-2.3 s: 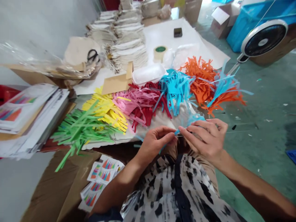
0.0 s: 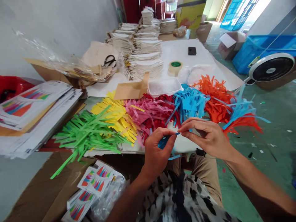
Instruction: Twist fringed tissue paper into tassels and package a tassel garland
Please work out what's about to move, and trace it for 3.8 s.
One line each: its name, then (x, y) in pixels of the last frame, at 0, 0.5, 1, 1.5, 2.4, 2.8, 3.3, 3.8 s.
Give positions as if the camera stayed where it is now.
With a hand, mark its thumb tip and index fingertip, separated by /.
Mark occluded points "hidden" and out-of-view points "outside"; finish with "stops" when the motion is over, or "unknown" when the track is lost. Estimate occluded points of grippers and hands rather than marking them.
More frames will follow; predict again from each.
light blue tissue paper tassel: (166, 142) (174, 148) (178, 152) (175, 149) (184, 152) (189, 152) (192, 158) (207, 165)
left hand: (176, 135)/(176, 136) (189, 146)/(191, 147) (193, 148)/(195, 150) (195, 149)/(192, 143) (209, 153)/(206, 153) (214, 154)/(212, 156) (220, 158)/(215, 164) (225, 158)/(221, 166)
right hand: (182, 133)/(179, 134) (195, 143)/(196, 145) (199, 147)/(200, 148) (201, 150)/(201, 150) (214, 153)/(214, 154) (218, 157)/(217, 153) (225, 159)/(224, 164) (229, 157)/(225, 166)

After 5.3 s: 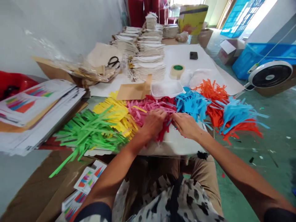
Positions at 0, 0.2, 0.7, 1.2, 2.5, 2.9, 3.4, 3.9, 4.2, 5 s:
red tissue paper tassel: hidden hidden hidden hidden hidden (159, 118) (159, 111) (160, 109) (166, 104) (240, 178)
left hand: (162, 118)/(165, 119) (151, 110)/(154, 108) (145, 115)/(151, 112) (151, 124)/(153, 122) (154, 120)/(156, 121) (152, 119)/(156, 116) (153, 116)/(155, 113) (157, 117)/(158, 114) (153, 114)/(157, 111) (255, 191)/(239, 183)
right hand: (175, 121)/(172, 121) (177, 116)/(180, 118) (167, 118)/(165, 117) (164, 119)/(161, 117) (172, 179)/(169, 177) (164, 119)/(161, 117) (161, 114)/(165, 117) (161, 110)/(164, 111) (174, 96)/(175, 96) outside/(264, 144)

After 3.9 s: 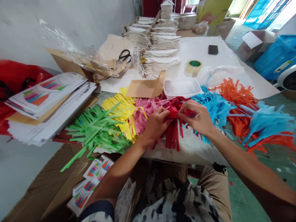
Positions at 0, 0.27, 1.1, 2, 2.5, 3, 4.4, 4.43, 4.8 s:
red tissue paper tassel: (175, 111) (187, 108) outside (212, 160) (208, 156) (207, 154) (211, 154) stops
left hand: (171, 119)/(172, 115) (166, 115)/(170, 111) unknown
right hand: (177, 113)/(181, 115) (201, 100)/(203, 100) unknown

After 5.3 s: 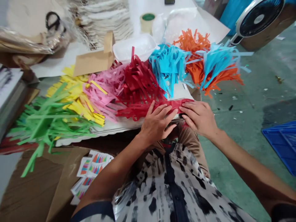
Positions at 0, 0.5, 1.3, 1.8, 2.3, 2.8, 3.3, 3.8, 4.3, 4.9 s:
red tissue paper tassel: (175, 107) (176, 106) (178, 106) (180, 106) (167, 108) (174, 114) (173, 111) (173, 110) (171, 111) (176, 114)
left hand: (175, 124)/(178, 111) (175, 126)/(179, 112) (173, 125)/(180, 112) (174, 125)/(179, 114) (150, 117)/(152, 114) (172, 124)/(175, 117) (162, 111)/(158, 114) (163, 108)/(159, 110) (152, 113)/(158, 116) (172, 123)/(176, 115)
right hand: (184, 116)/(180, 109) (183, 114)/(179, 109) (201, 105)/(199, 101) (198, 114)/(195, 111) (181, 121)/(176, 111) (184, 122)/(180, 118) (184, 111)/(187, 114) (184, 110)/(186, 107) (196, 120)/(187, 113) (183, 120)/(178, 115)

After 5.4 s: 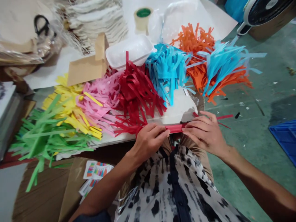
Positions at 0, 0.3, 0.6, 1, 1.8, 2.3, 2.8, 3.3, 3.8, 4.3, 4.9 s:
red tissue paper tassel: (174, 128) (174, 127) (174, 127) (171, 127) (174, 126) (174, 125) (173, 124) (171, 124) (171, 125) (170, 128) (174, 153)
left hand: (167, 134)/(170, 133) (165, 129)/(163, 130) (163, 125)/(159, 129) (163, 126)/(160, 129) (170, 129)/(170, 129) (169, 122)/(166, 123) (166, 124)/(163, 126) (160, 121)/(158, 122) (160, 133)/(169, 124) (161, 138)/(166, 129) (177, 149)/(181, 149)
right hand: (186, 132)/(182, 132) (187, 128)/(188, 128) (186, 124)/(189, 127) (187, 134)/(176, 129) (180, 128)/(179, 127) (180, 128)/(182, 125) (183, 125)/(184, 125) (184, 124)/(186, 124) (183, 132)/(173, 125) (180, 136)/(172, 131) (186, 145)/(180, 147)

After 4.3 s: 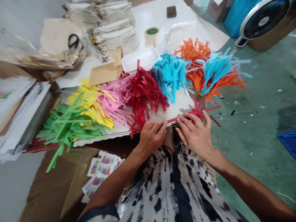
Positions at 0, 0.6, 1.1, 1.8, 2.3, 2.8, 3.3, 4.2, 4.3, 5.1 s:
red tissue paper tassel: (172, 121) (174, 137) (175, 140) (159, 125) (147, 118) (147, 117) (147, 119) (151, 129) (152, 129) (186, 87)
left hand: (164, 130)/(168, 123) (177, 132)/(180, 135) (181, 134)/(177, 135) (161, 115)/(158, 116) (141, 110)/(141, 113) (142, 110)/(142, 113) (151, 116)/(152, 118) (158, 121)/(153, 118) (159, 120)/(153, 120) (178, 125)/(179, 124)
right hand: (180, 128)/(173, 123) (185, 132)/(179, 131) (179, 124)/(180, 130) (157, 100)/(157, 105) (143, 66)/(143, 64) (135, 60)/(137, 64) (151, 111)/(149, 111) (158, 115)/(159, 119) (159, 118)/(161, 121) (232, 44)/(228, 52)

